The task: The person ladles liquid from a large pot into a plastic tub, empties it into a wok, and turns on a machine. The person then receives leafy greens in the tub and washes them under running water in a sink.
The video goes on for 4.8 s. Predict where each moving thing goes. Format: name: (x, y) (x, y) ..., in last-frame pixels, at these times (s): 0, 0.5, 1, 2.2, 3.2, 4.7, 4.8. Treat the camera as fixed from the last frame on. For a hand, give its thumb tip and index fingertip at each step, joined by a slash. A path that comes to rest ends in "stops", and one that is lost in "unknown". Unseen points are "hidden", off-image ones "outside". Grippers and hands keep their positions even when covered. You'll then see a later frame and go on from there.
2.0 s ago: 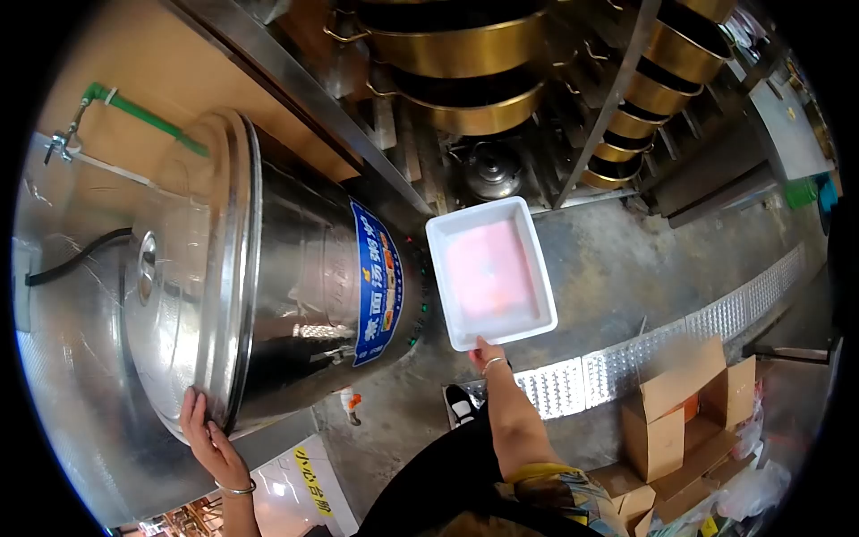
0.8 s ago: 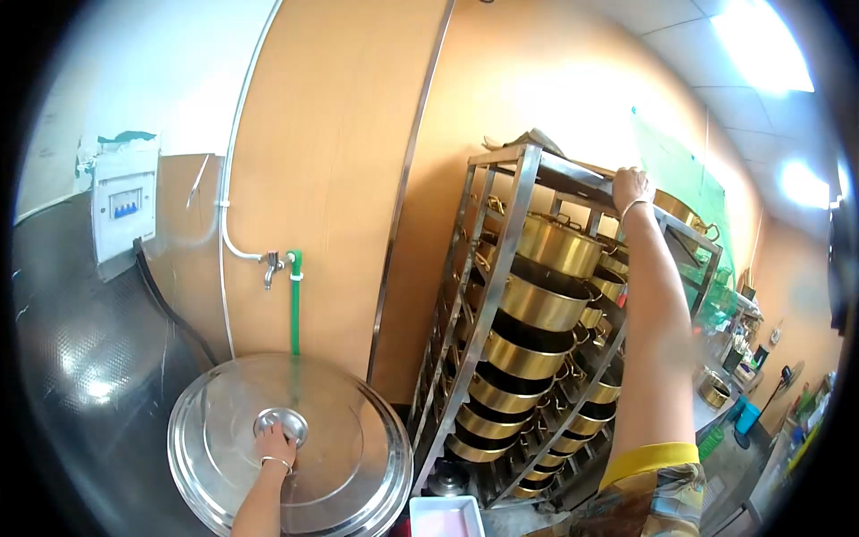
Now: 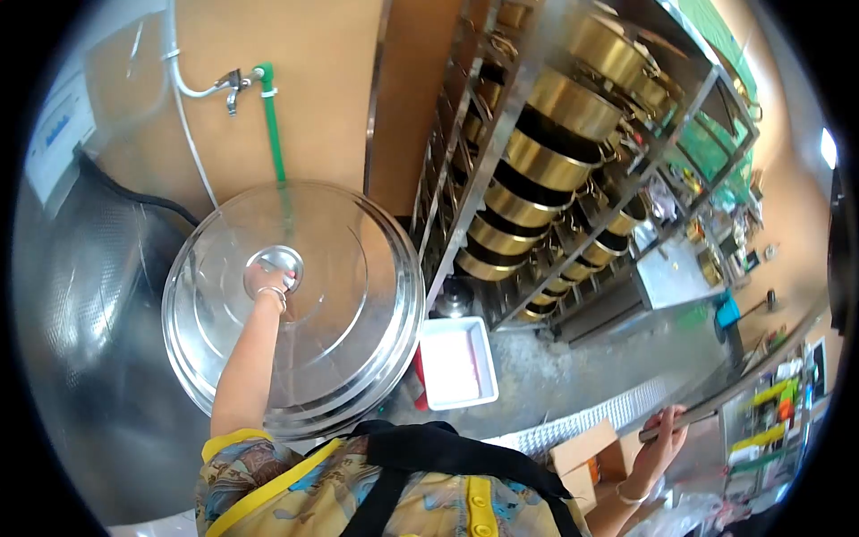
long-handled steel ladle: (765, 365) (649, 390) (478, 347) (427, 374) (525, 413) (533, 347) (506, 324)
large round steel pot lid: (289, 298) (284, 280) (187, 275) (212, 341) (220, 336) stops
left hand: (282, 274)/(262, 262) (250, 245)/(250, 245) (167, 260)/(174, 263) (169, 322)/(169, 320) (176, 311)/(182, 315) (172, 328)/(171, 328) (170, 328)/(169, 328)
right hand: (674, 408)/(674, 411) (553, 500)/(561, 501) (545, 469)/(547, 456) (499, 430)/(494, 428) (543, 468)/(541, 455) (563, 456)/(566, 430) (562, 443)/(561, 415)

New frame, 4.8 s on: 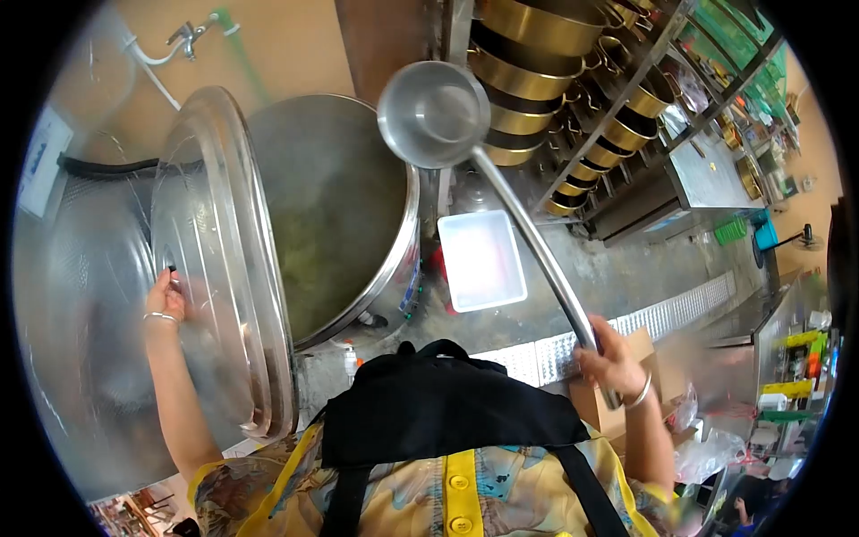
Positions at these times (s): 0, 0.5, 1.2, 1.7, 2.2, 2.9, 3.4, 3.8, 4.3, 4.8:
long-handled steel ladle: (510, 204) (368, 199) (461, 200) (560, 301) (541, 315) (561, 277) (443, 190) (368, 213) (383, 213) (543, 257)
right hand: (576, 354)/(577, 317) (420, 242)/(418, 229) (567, 346)/(541, 310) (589, 380)/(583, 363) (549, 359)/(549, 353) (575, 361)/(583, 335) (540, 305)/(531, 264) (425, 253)/(420, 239) (486, 305)/(464, 288) (617, 392)/(601, 358)

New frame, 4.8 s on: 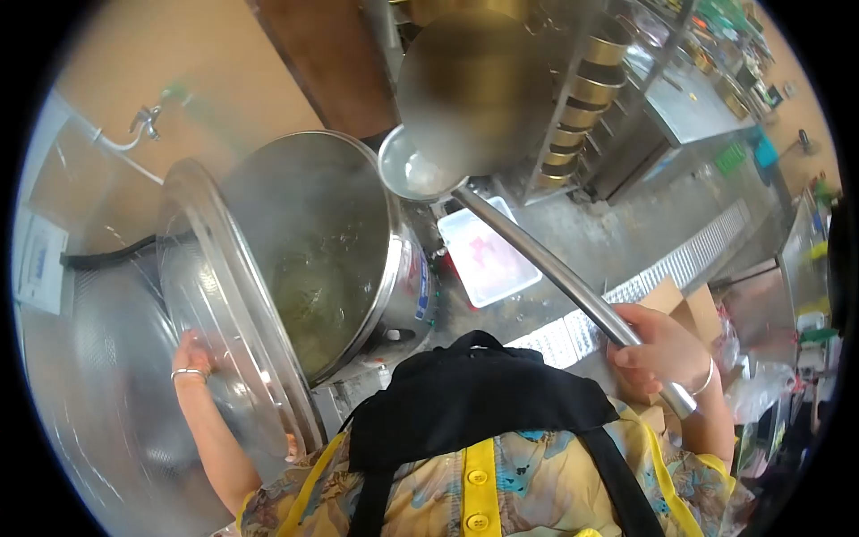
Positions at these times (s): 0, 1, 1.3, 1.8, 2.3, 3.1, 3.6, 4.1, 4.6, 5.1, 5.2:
long-handled steel ladle: (513, 238) (560, 274) (565, 262) (549, 230) (373, 189) (351, 232) (541, 257) (548, 292) (561, 273) (566, 252) (566, 253)
right hand: (621, 359)/(600, 326) (580, 336)/(583, 320) (591, 333)/(595, 306) (597, 352)/(596, 320) (449, 222)/(435, 199) (458, 290)/(440, 277) (616, 344)/(604, 327) (570, 334)/(572, 331) (574, 333)/(581, 316) (589, 334)/(593, 306) (590, 339)/(595, 311)

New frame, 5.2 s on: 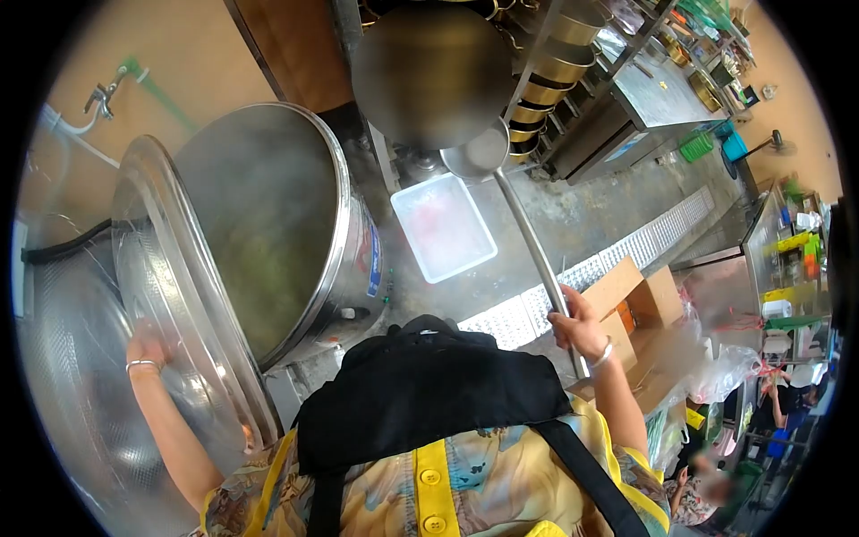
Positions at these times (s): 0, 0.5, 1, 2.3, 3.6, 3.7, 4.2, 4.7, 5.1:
long-handled steel ladle: (523, 228) (380, 185) (308, 231) (507, 259) hidden hidden hidden hidden hidden
large round steel pot lid: (183, 298) (185, 296) (184, 297) (195, 299) (223, 230) (224, 228) (217, 217) stops
left hand: (140, 318)/(153, 315) (140, 317)/(146, 312) (143, 318)/(149, 314) (146, 306)/(152, 302) (205, 209)/(192, 209) (212, 208)/(195, 204) (206, 215)/(191, 212) (208, 227)/(197, 221) (468, 152)/(465, 155)
right hand: (550, 318)/(555, 288) (491, 296)/(475, 250) (370, 264)/(359, 246) (530, 303)/(529, 296) (834, 241)/(813, 176) unknown

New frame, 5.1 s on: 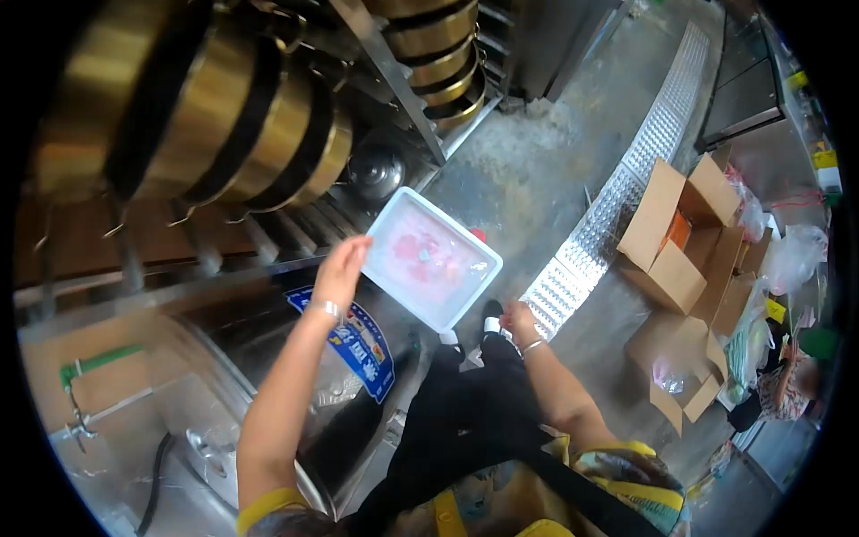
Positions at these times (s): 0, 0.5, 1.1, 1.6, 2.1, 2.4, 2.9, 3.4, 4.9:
white plastic tub: (428, 259) (430, 256) (444, 272) (527, 336) (653, 446) (676, 497) (700, 524) (730, 516) hidden
left hand: (363, 249)/(368, 242) (381, 215)/(380, 219) (384, 232)/(383, 233) (477, 269)/(475, 266) (677, 380)/(675, 376) (715, 461)/(710, 464) (735, 494)/(735, 494) (753, 494)/(752, 494) unknown
right hand: (513, 295)/(507, 304) (475, 292)/(473, 291) (496, 300)/(491, 301) (585, 380)/(576, 378) (654, 490)/(648, 488) (661, 527)/(659, 524) outside outside unknown

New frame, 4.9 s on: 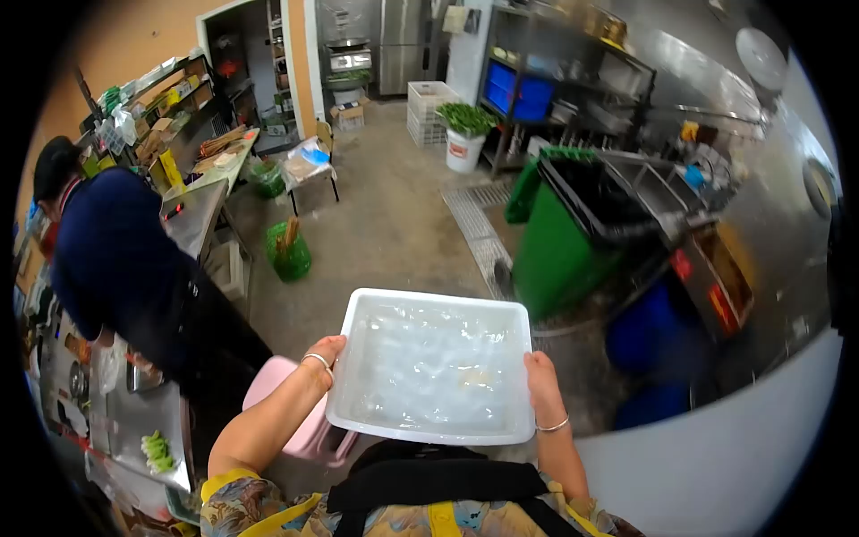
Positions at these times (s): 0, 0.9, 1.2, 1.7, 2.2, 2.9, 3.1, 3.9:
white plastic tub: (432, 367) (400, 99) (390, 77) (380, 58) (371, 44) (355, 35) (350, 33) (346, 36)
left hand: (344, 335)/(349, 337) (368, 94)/(369, 94) (365, 76)/(366, 76) (357, 58)/(358, 58) (352, 46)/(353, 46) (340, 35)/(341, 35) (336, 34)/(337, 34) (332, 36)/(333, 36)
right hand: (525, 355)/(520, 362) (440, 96)/(438, 97) (421, 72)/(420, 73) (401, 54)/(400, 54) (386, 39)/(386, 40) (364, 32)/(364, 32) (359, 30)/(359, 30) (356, 34)/(355, 34)

